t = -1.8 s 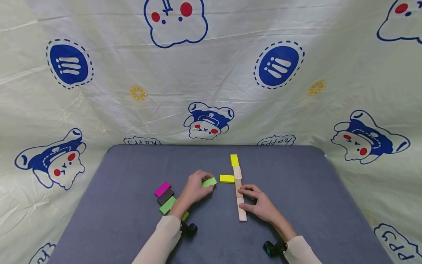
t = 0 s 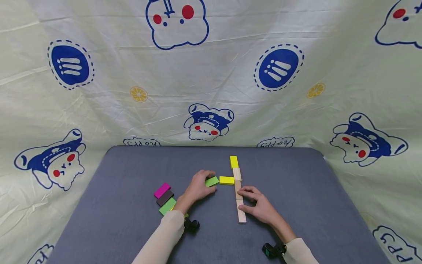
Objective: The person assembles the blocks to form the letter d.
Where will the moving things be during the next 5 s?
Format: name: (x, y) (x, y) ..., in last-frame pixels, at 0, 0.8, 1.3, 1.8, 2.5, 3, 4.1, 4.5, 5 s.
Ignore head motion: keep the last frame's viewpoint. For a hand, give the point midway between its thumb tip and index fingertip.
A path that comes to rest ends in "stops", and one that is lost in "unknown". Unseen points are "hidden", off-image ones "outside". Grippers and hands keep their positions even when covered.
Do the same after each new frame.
magenta rectangular block: (162, 191) (162, 191) (162, 191) (153, 192) (152, 192) (150, 191) (179, 183) (193, 185) (197, 190)
left hand: (223, 179) (201, 180) (180, 185) (167, 188) (160, 188) (159, 190) (187, 182) (202, 184) (207, 190)

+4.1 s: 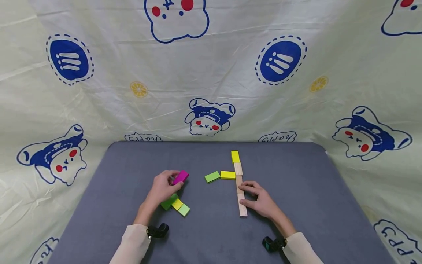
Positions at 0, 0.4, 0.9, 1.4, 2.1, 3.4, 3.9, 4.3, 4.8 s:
magenta rectangular block: (180, 178) (194, 180) (199, 185) stops
left hand: (189, 177) (203, 180) (208, 185) (207, 183) (209, 184) (178, 185) (169, 185) (171, 188) (171, 188)

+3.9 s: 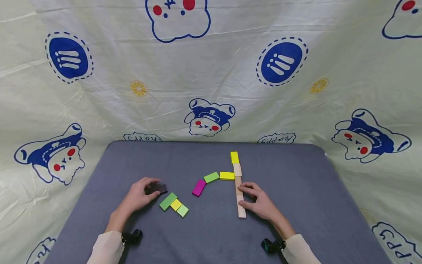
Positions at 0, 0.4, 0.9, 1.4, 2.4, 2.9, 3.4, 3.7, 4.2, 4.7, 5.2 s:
dark brown rectangular block: (159, 189) (158, 190) (157, 190) (161, 189) (184, 191) (196, 199) (200, 209) stops
left hand: (168, 185) (170, 188) (170, 189) (173, 187) (195, 190) (207, 197) (211, 207) (209, 208) (202, 203) stops

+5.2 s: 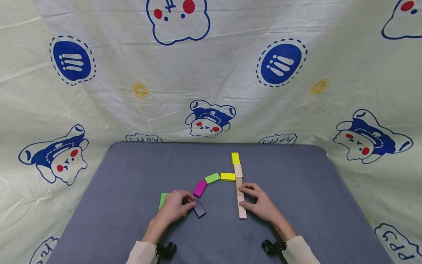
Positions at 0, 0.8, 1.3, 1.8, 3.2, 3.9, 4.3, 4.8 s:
green rectangular block: (164, 199) (164, 199) (164, 199) (164, 199) (158, 196) (163, 195) (174, 197) (189, 204)
left hand: (202, 201) (204, 199) (203, 198) (185, 192) (169, 194) (176, 193) (186, 196) (201, 203)

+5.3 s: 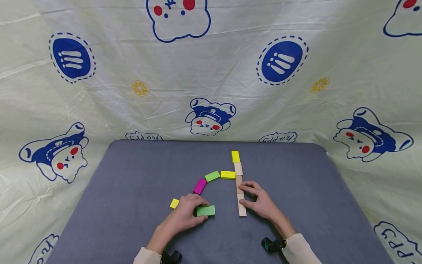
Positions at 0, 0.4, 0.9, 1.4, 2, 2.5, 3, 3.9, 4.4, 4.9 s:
green rectangular block: (206, 211) (213, 216) stops
left hand: (215, 211) (223, 216) (222, 216) (222, 215) (218, 215) (216, 216) (217, 214) (186, 201) stops

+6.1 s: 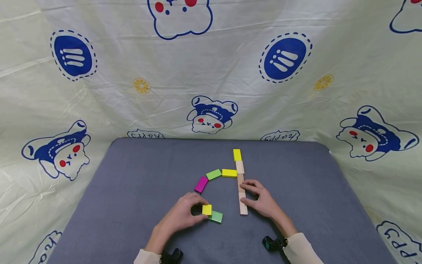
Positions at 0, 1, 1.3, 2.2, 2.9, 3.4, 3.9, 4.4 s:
small yellow square block: (207, 210) (228, 219) stops
small light green square block: (185, 207) (185, 207) (185, 207) (185, 207) (185, 207) (185, 206) (187, 207) (193, 204)
left hand: (215, 210) (237, 219) (237, 218) (237, 217) (201, 199) (194, 204) (196, 206) (202, 204)

